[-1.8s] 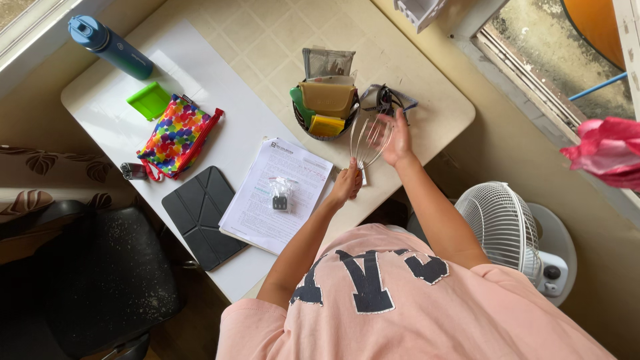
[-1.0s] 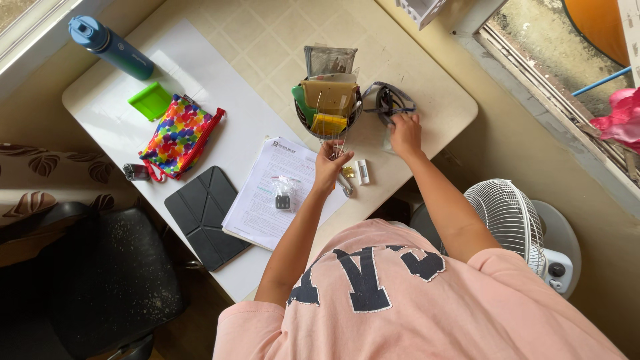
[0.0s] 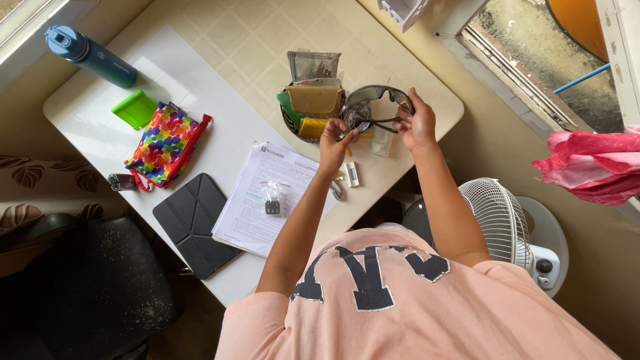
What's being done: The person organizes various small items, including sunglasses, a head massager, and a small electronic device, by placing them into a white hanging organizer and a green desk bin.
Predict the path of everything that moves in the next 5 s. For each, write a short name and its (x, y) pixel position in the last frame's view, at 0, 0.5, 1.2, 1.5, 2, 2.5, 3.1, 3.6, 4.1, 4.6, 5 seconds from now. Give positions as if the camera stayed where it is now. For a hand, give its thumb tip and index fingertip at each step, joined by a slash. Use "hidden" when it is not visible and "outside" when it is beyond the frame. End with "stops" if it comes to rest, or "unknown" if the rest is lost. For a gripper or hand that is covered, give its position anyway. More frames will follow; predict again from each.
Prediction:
wire head massager with orange handle: (338, 120) (323, 119) (350, 115) (355, 112) (373, 119) (352, 127) (330, 128) (307, 125) (268, 153) (280, 141) (277, 149)
dark sunglasses: (380, 102) (365, 110) (358, 135) (386, 130) (415, 115) (415, 123) stops
blue-grey lanyard: (358, 116) (358, 116) (358, 116) (358, 116) (358, 116) (360, 110) (364, 108) (348, 130) (320, 160) (316, 156) (305, 151)
small yellow piece: hidden hidden hidden (370, 133) (370, 133) (370, 133) (370, 133) (370, 133) (347, 154) (366, 128) (344, 144)
left hand: (356, 132)/(343, 129) (338, 124)/(333, 122) (349, 137)/(345, 119) (360, 133)/(355, 132) (377, 140)/(370, 144) (362, 141)/(356, 151) (340, 132)/(335, 120) (320, 133)/(323, 135) (293, 155)/(291, 167) (297, 142)/(302, 147) (292, 156)/(293, 153)
right hand: (412, 89)/(412, 109) (397, 104)/(393, 124) (372, 120)/(351, 121) (385, 117)/(390, 116) (405, 127)/(426, 110) (368, 136)/(361, 111) (366, 98)/(371, 105) (356, 127)/(353, 117) (353, 160)/(359, 152) (361, 129)/(369, 133) (354, 143)/(350, 125)

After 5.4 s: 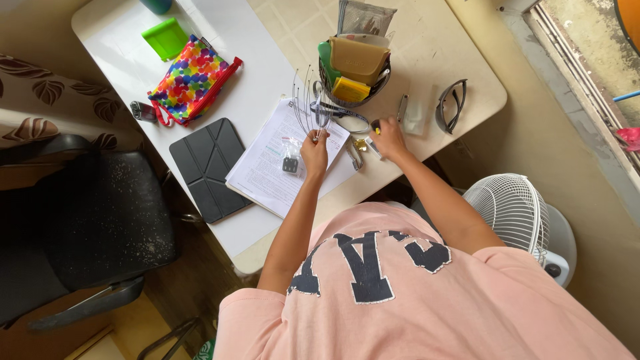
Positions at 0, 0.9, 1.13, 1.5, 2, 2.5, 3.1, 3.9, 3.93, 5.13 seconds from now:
wire head massager with orange handle: (313, 118) (281, 140) (263, 148) (270, 154) (269, 157) (269, 157) (269, 157) hidden hidden hidden
small yellow piece: (378, 130) (353, 149) (324, 162) (313, 167) (234, 211) hidden hidden hidden hidden hidden
small dark rectangular item: (376, 125) (357, 140) (337, 150) (330, 152) (266, 167) (247, 264) (220, 357) outside outside outside
left hand: (324, 131)/(327, 137) (292, 154)/(289, 157) (276, 165)/(270, 164) (285, 175)/(270, 168) (250, 205)/(227, 210) (257, 263)/(244, 280) outside outside outside outside
right hand: (372, 130)/(380, 121) (349, 144)/(351, 139) (324, 153)/(334, 152) (312, 155)/(325, 159) (249, 178)/(266, 180) (222, 273)/(237, 270) outside outside outside outside

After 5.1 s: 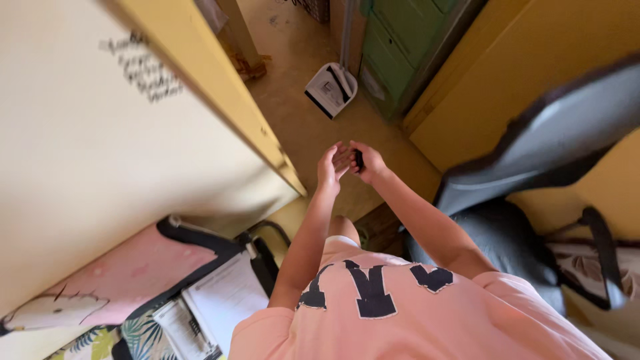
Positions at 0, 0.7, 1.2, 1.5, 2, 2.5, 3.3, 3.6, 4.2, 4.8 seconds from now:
small yellow piece: hidden hidden (239, 57) (201, 87) hidden hidden hidden hidden hidden hidden
small dark rectangular item: (359, 160) (304, 64) (235, 62) (200, 94) (197, 142) (208, 169) hidden hidden hidden hidden
left hand: (333, 149)/(340, 143) (294, 77)/(297, 78) (224, 85)/(224, 85) (197, 112)/(197, 109) (193, 154)/(191, 159) (195, 174)/(196, 173) (197, 170)/(201, 169) (205, 145)/(203, 149) (326, 82)/(321, 92) (385, 186)/(376, 199)
right hand: (354, 144)/(355, 152) (297, 43)/(296, 60) (224, 62)/(225, 65) (188, 94)/(190, 100) (185, 152)/(188, 155) (197, 179)/(202, 179) (190, 169)/(199, 174) (191, 144)/(203, 154) (297, 103)/(306, 113) (346, 205)/(352, 212)

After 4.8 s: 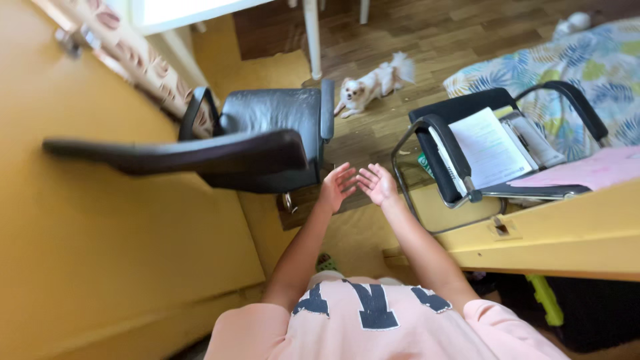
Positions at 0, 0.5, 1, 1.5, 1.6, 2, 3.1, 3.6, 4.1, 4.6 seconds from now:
left hand: (339, 168)/(348, 164) (334, 119)/(338, 113) (332, 67)/(334, 63) (335, 13)/(339, 11) outside outside outside outside outside outside
right hand: (377, 162)/(369, 162) (368, 103)/(357, 106) (365, 42)/(356, 51) outside/(360, 6) outside outside outside outside outside outside

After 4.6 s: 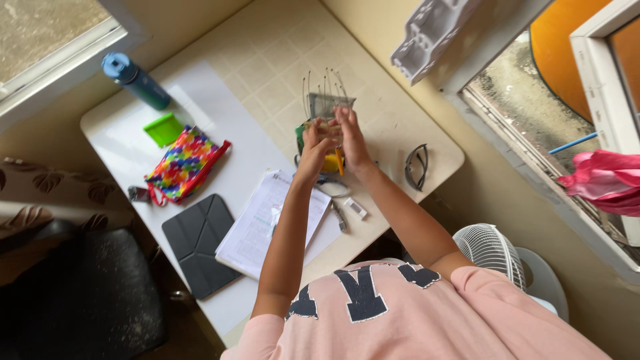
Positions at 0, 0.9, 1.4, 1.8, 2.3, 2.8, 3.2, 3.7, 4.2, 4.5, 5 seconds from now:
wire head massager with orange handle: (323, 116) outside outside outside outside outside outside outside outside outside outside
left hand: (332, 141)/(321, 118) outside outside outside outside outside outside outside outside outside outside
right hand: (341, 115)/(335, 111) outside outside outside outside outside outside outside outside outside outside

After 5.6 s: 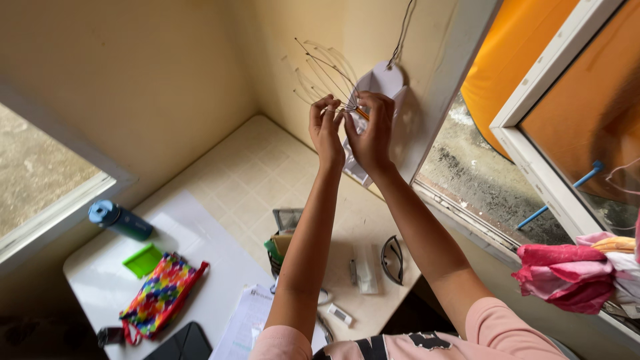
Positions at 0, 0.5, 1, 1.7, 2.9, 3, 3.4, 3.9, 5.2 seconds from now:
wire head massager with orange handle: (340, 96) (261, 239) (232, 328) (240, 331) stops
clear bag with small black device: hidden (249, 349) (249, 349) (260, 344) (321, 302) hidden hidden hidden (376, 95)
translucent plastic container: (369, 271) (369, 271) (369, 271) (369, 271) (367, 262) (370, 252) (370, 225) (379, 119) hidden
left hand: (331, 104)/(331, 101) (253, 248)/(262, 245) (236, 327)/(220, 333) (271, 353)/(250, 335) (328, 298)/(328, 296) (335, 288)/(332, 280) (365, 238)/(365, 211) (382, 138)/(367, 98) (370, 103)/(367, 80)
right hand: (346, 112)/(360, 95) (265, 256)/(271, 240) (268, 334)/(265, 322) (279, 348)/(282, 338) (357, 281)/(374, 269) (364, 274)/(376, 262) (361, 232)/(367, 215) (373, 126)/(384, 105) (373, 110)/(381, 92)

